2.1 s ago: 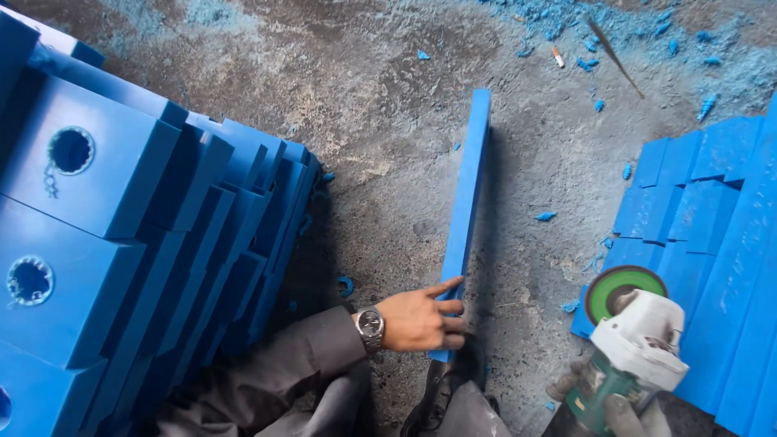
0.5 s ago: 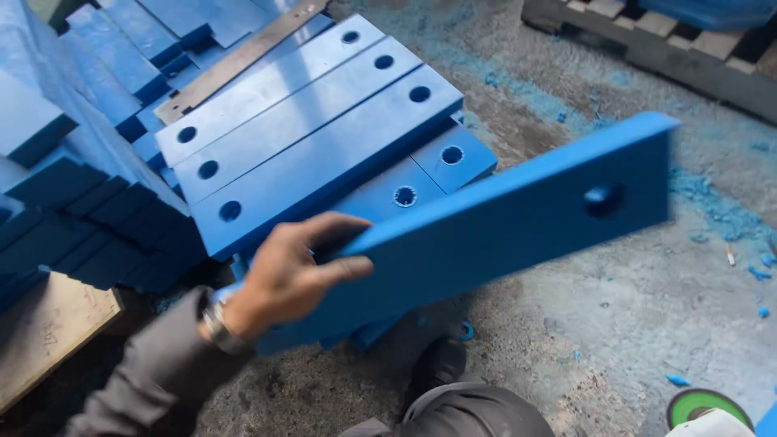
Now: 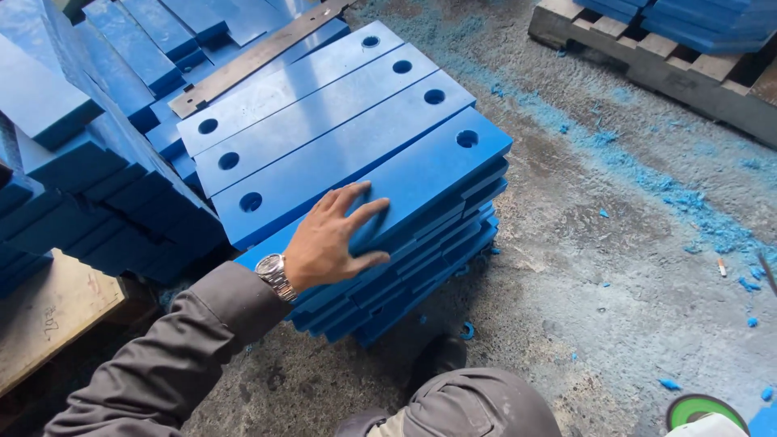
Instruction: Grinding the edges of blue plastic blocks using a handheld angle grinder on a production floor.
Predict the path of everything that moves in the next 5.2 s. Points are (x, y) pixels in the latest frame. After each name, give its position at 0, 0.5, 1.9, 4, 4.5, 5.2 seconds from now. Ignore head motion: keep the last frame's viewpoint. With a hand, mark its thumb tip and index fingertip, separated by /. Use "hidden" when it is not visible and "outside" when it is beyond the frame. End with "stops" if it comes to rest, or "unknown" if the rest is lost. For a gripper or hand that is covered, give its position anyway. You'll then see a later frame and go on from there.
blue plastic block with two holes: (382, 200) (331, 208) hidden hidden hidden hidden
blue plastic block with two holes: hidden hidden outside (602, 405) (544, 387) (519, 369)
left hand: (386, 257)/(388, 197) (425, 279)/(431, 240) outside (486, 360)/(502, 341) (472, 353)/(488, 343) (471, 348)/(484, 342)

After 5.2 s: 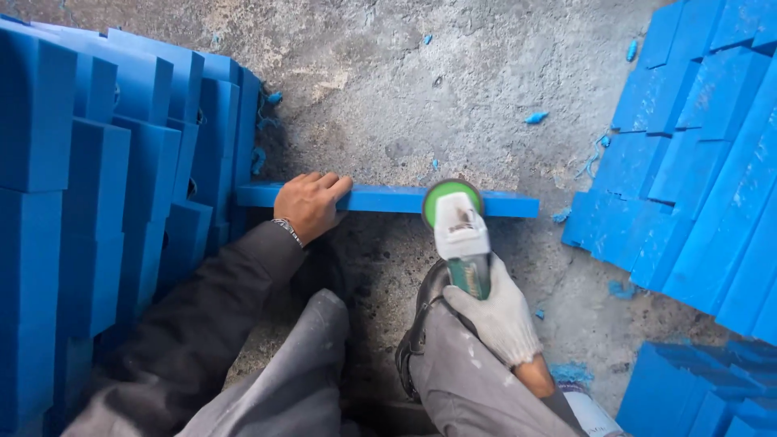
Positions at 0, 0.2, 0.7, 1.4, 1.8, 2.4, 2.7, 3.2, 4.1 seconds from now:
angle grinder with green disc: (464, 249) (544, 267) (515, 263) (484, 254) (542, 260) (434, 235) (518, 246) (367, 225) (482, 234)
blue plastic block with two holes: (388, 199) (390, 203) (392, 200) (395, 200) (466, 195) (470, 195) (467, 197) (466, 199) (452, 192)
left hand: (338, 199)/(343, 183) (343, 199)/(343, 185) (343, 202)/(343, 186) (343, 202)/(350, 185) (394, 199)/(411, 181) (331, 208)/(340, 179) stops
right hand: (453, 298)/(476, 262) (513, 297)/(535, 283) (494, 304)/(511, 280) (471, 302)/(497, 266) (516, 302)/(540, 279) (422, 283)/(454, 236) (493, 292)/(516, 270) (370, 275)/(391, 221) (467, 283)/(486, 252)

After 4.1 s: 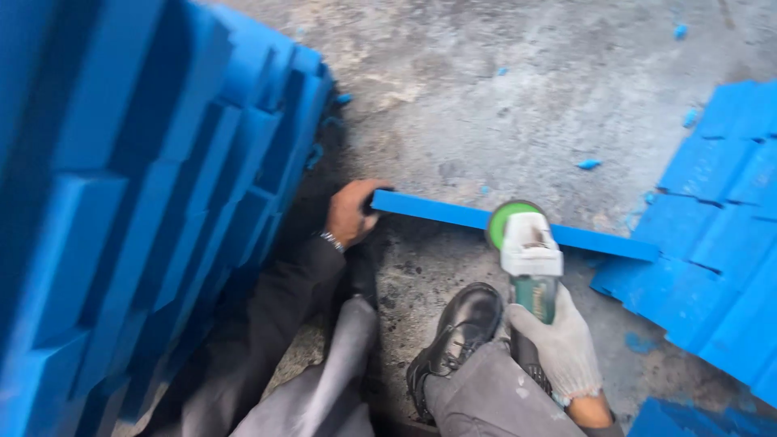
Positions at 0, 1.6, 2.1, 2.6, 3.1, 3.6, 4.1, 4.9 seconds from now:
angle grinder with green disc: (532, 269) (700, 302) (706, 300) (688, 302) (636, 305) (682, 306) (623, 305) (704, 316)
blue plastic block with two holes: (510, 225) (649, 77) (639, 80) (637, 75) (641, 80) (623, 85) (627, 80) (598, 101)
left hand: (373, 218)/(389, 187) (598, 155)/(658, 106) (577, 157)/(645, 117) (580, 154)/(651, 113) (593, 156)/(660, 114) (568, 168)/(652, 123) (578, 171)/(667, 130) (541, 183)/(613, 159)
right hand: (513, 315)/(530, 288) (629, 377)/(696, 296) (627, 374)/(688, 300) (604, 377)/(668, 306) (579, 385)/(643, 314) (597, 379)/(666, 304) (571, 383)/(626, 319) (632, 391)/(681, 301)

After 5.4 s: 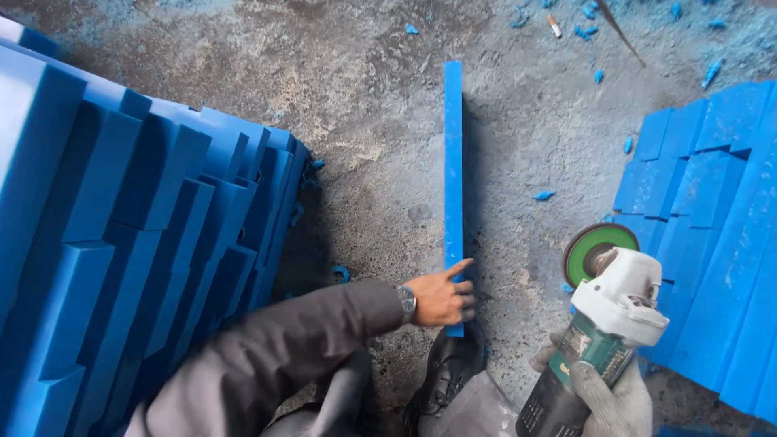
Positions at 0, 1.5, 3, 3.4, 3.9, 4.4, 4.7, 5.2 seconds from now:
angle grinder with green disc: (605, 328) (583, 323) (491, 292) (547, 305) (523, 291) (520, 288) (592, 341) (565, 331)
blue plastic block with two holes: (454, 198) (431, 244) (425, 242) (431, 241) (429, 239) (429, 239) (432, 239) (501, 251)
left hand: (452, 309)/(456, 309) (386, 236)/(394, 219) (384, 231)/(390, 218) (384, 230)/(391, 216) (387, 230)/(392, 216) (385, 229)/(390, 215) (364, 233)/(374, 214) (417, 261)/(424, 238)
right hand: (578, 368)/(594, 327) (559, 348)/(576, 329) (470, 332)/(499, 306) (515, 333)/(536, 320) (492, 324)/(515, 311) (492, 324)/(512, 311) (576, 375)/(561, 333) (556, 358)/(546, 325)

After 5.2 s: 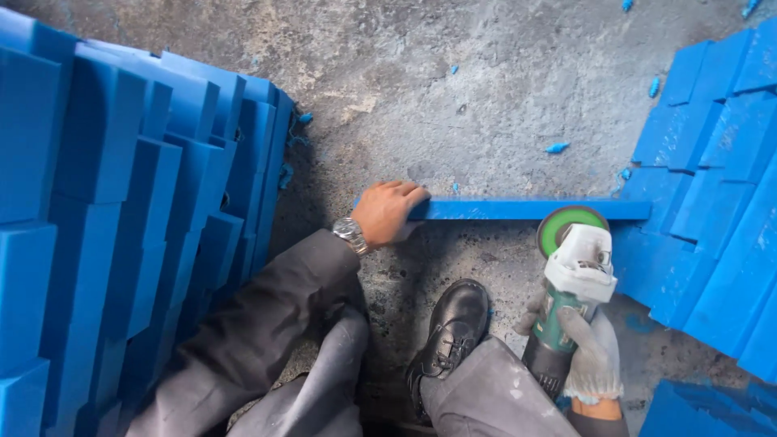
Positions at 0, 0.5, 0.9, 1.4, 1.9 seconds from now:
angle grinder with green disc: (573, 291) (532, 267) (464, 257) (462, 265) (411, 260)
left hand: (414, 223)/(421, 198) (365, 229)/(373, 202) stops
right hand: (563, 320)/(552, 286) (511, 278)/(514, 270) (439, 281)/(450, 270) (443, 292)/(454, 279) (388, 293)/(412, 275)

